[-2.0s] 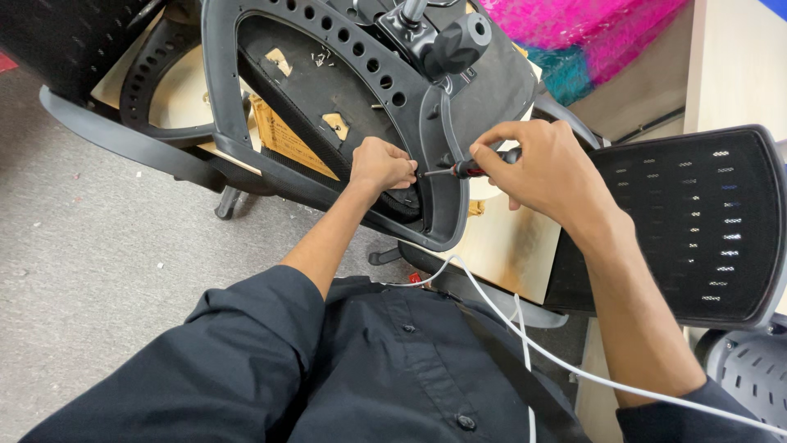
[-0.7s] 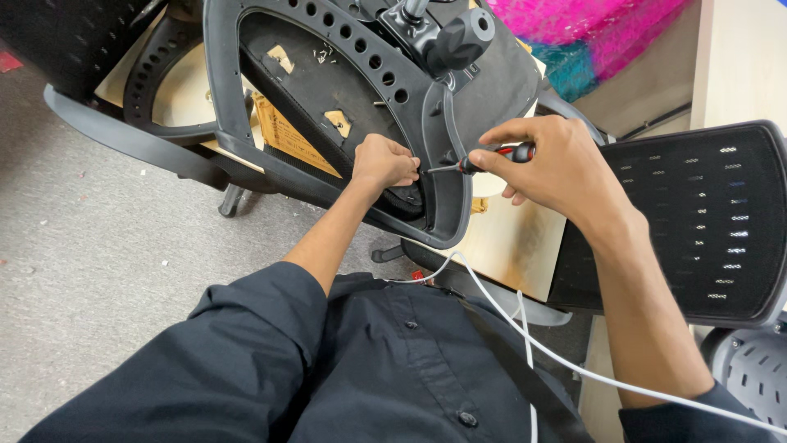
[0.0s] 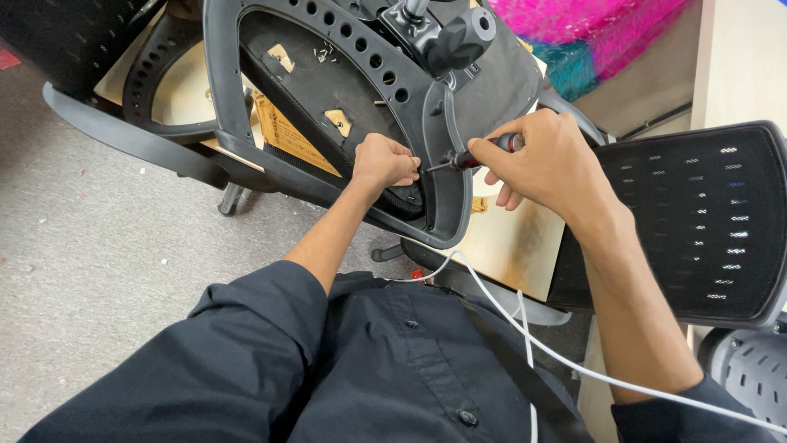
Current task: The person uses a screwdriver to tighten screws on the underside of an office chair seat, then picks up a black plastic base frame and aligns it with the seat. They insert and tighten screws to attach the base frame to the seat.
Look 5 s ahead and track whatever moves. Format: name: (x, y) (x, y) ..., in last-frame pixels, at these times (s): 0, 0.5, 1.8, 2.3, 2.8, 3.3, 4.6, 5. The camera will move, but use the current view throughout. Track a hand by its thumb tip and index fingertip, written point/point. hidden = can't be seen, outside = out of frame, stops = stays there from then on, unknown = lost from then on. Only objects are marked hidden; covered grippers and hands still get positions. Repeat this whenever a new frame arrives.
right hand: (476, 145)/(481, 160) (486, 171)/(489, 142) (478, 152)/(494, 164) (494, 170)/(497, 144) (485, 136)/(499, 158) (491, 172)/(488, 142) (473, 152)/(486, 155) (473, 162)/(489, 145)

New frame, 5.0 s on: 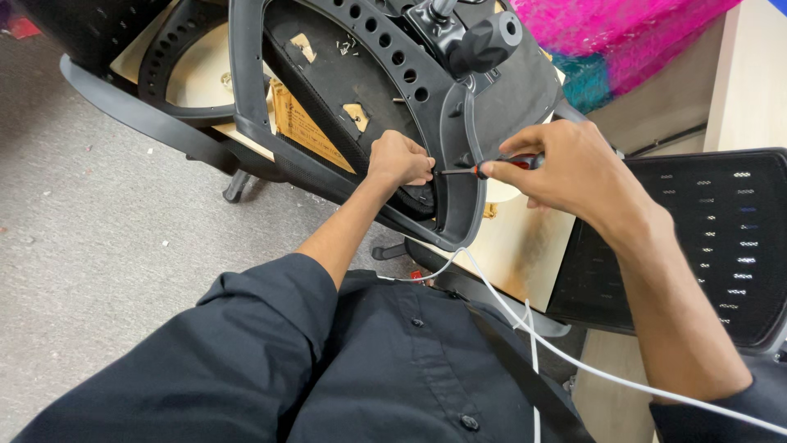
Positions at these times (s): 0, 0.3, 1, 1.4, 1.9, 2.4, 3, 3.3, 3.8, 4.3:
right hand: (493, 169)/(509, 154) (494, 179)/(490, 149) (491, 180)/(504, 161) (486, 175)/(487, 158) (485, 150)/(506, 162) (488, 177)/(488, 153) (482, 163)/(493, 140) (492, 169)/(495, 145) (486, 131)/(509, 155) (483, 166)/(490, 137)

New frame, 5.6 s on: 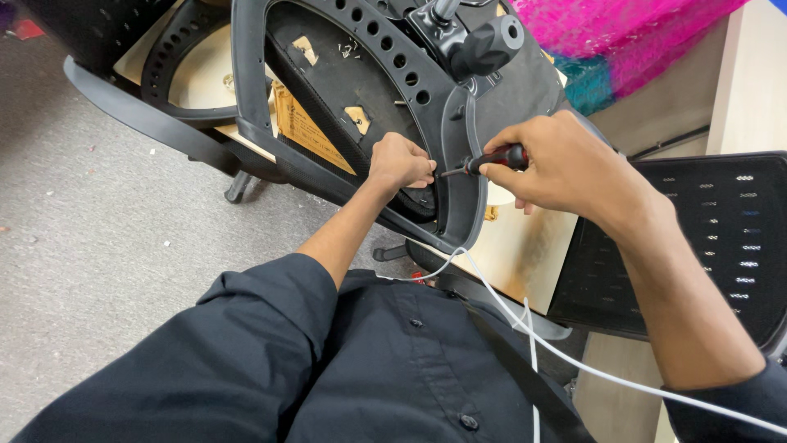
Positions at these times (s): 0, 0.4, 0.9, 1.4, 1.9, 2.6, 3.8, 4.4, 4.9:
right hand: (485, 169)/(490, 153) (488, 144)/(506, 161) (497, 183)/(487, 163) (490, 164)/(496, 174) (502, 172)/(482, 149) (486, 149)/(498, 152) (488, 150)/(496, 166) (498, 176)/(480, 153) (480, 166)/(487, 158)

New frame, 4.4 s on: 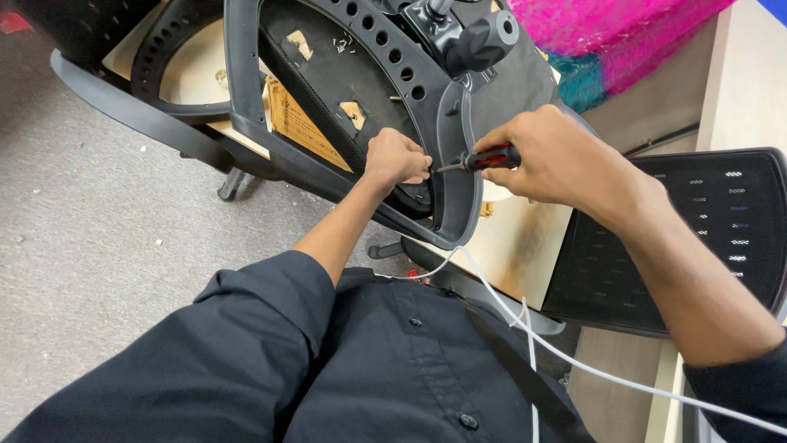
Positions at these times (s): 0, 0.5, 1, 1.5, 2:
right hand: (496, 173)/(479, 150) (479, 162)/(485, 155) (486, 168)/(475, 153) (487, 149)/(486, 155) (504, 165)/(486, 137)

